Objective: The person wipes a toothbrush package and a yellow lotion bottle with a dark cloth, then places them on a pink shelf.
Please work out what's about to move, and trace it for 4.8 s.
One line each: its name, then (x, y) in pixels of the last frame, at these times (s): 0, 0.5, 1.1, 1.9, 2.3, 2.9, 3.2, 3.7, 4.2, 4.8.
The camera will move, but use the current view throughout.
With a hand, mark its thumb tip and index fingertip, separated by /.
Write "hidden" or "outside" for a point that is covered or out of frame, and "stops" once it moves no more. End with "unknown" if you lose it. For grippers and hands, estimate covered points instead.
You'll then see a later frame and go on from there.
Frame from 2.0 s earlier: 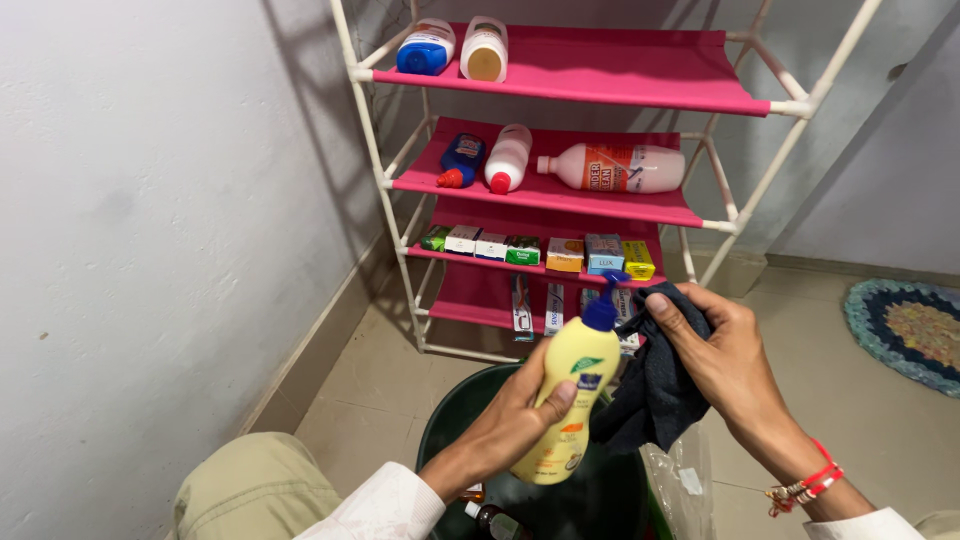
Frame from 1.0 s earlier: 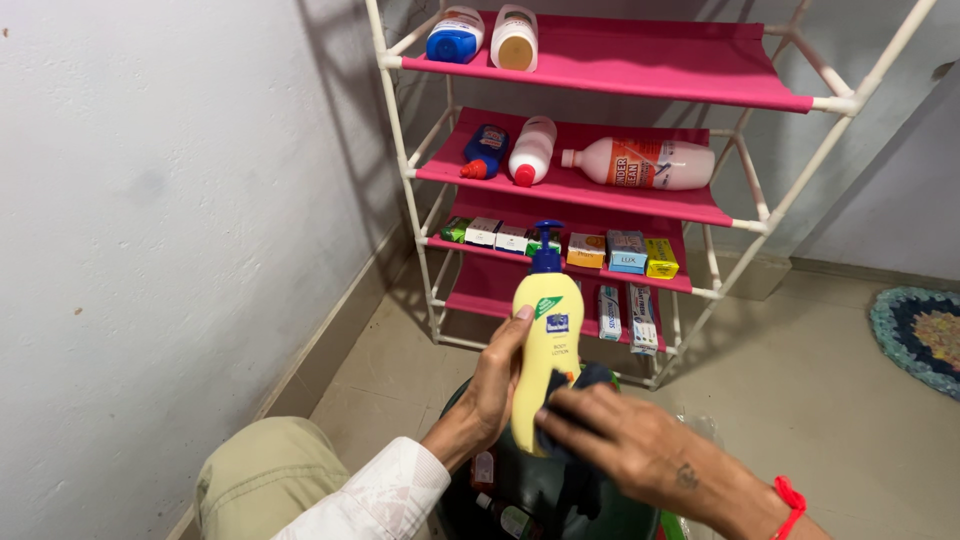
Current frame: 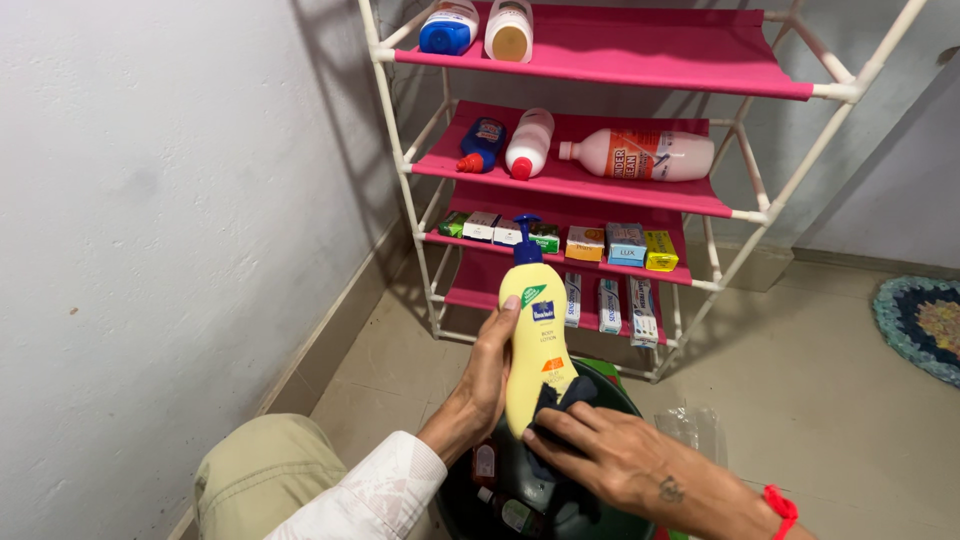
yellow lotion bottle with blue pump: (537, 343) (534, 337) (544, 358) (563, 375) (539, 351) (569, 385) (568, 384) (553, 358) (543, 347) (521, 334)
dark cloth: (564, 408) (591, 411) (585, 423) (598, 378) (572, 427) (622, 347) (614, 354) (553, 415) (555, 427) (592, 436)
left hand: (510, 298)/(546, 304) (498, 287)/(551, 298) (516, 300)/(568, 315) (538, 317)/(577, 317) (511, 296)/(548, 299) (548, 323)/(582, 325) (551, 328)/(577, 340) (530, 315)/(550, 326) (513, 302)/(536, 316) (488, 291)/(514, 301)
right hand: (586, 471)/(531, 428) (608, 471)/(560, 427) (616, 437)/(561, 408) (607, 407)/(577, 358) (599, 469)/(549, 442) (622, 370)/(606, 331) (609, 377)/(601, 342) (570, 453)/(532, 417) (573, 481)/(534, 452) (595, 438)/(565, 411)

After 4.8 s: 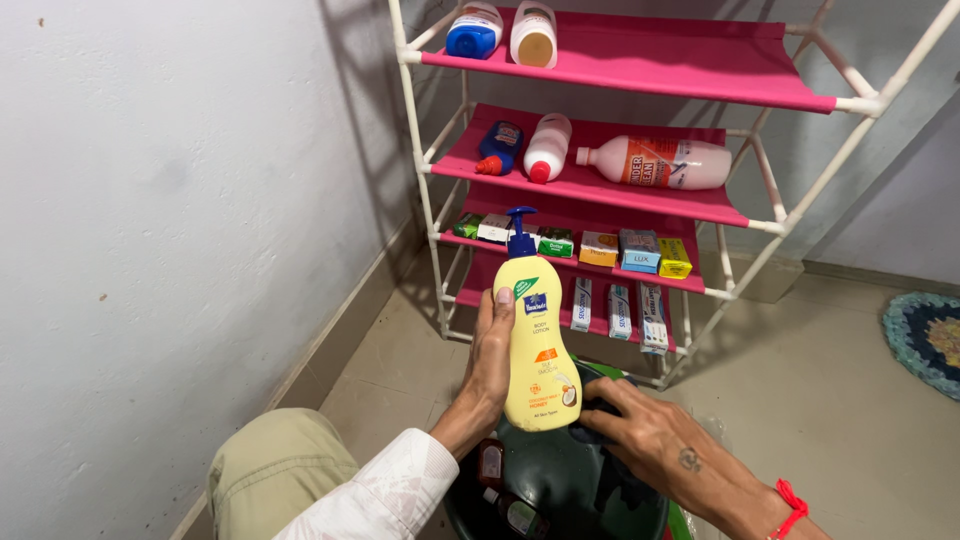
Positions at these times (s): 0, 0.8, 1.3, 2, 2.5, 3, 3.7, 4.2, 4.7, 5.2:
yellow lotion bottle with blue pump: (535, 334) (535, 329) (546, 326) (568, 314) (593, 302) (603, 294) (654, 258) (689, 261) (696, 217) (706, 147)
dark cloth: (603, 438) (613, 427) (603, 407) (620, 407) (668, 405) (696, 410) (691, 386) (715, 364) (715, 350) (705, 340)
left hand: (504, 290)/(529, 302) (500, 284)/(528, 292) (507, 288)/(531, 283) (525, 277)/(552, 270) (536, 244)/(566, 260) (567, 218)/(547, 232) (609, 235)/(593, 247) (641, 276)/(624, 270) (681, 268)/(671, 254) (692, 201)/(681, 193)
right hand: (606, 440)/(576, 413) (588, 413)/(587, 400) (578, 394)/(579, 360) (605, 377)/(598, 346) (644, 366)/(632, 322) (671, 343)/(656, 311) (718, 291)/(668, 313) (759, 260)/(701, 280) (743, 242)/(696, 249) (730, 226)/(701, 199)

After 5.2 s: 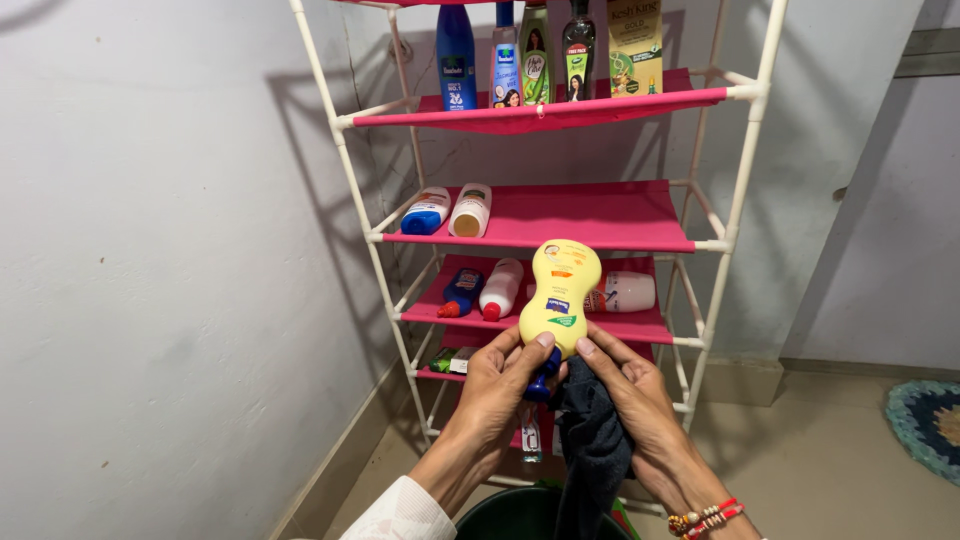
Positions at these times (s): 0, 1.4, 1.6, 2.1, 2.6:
yellow lotion bottle with blue pump: (559, 293) (529, 215) (527, 206) (537, 203) (542, 204)
dark cloth: (591, 442) (557, 357) (571, 338) (570, 313) (579, 318)
left hand: (547, 335)/(553, 326) (536, 220)/(536, 226) (536, 208)/(539, 218) (545, 202)/(551, 211) (543, 218)/(553, 210)
right hand: (585, 349)/(576, 326) (549, 262)/(553, 242) (535, 236)/(543, 220) (536, 227)/(549, 217) (539, 231)/(551, 220)

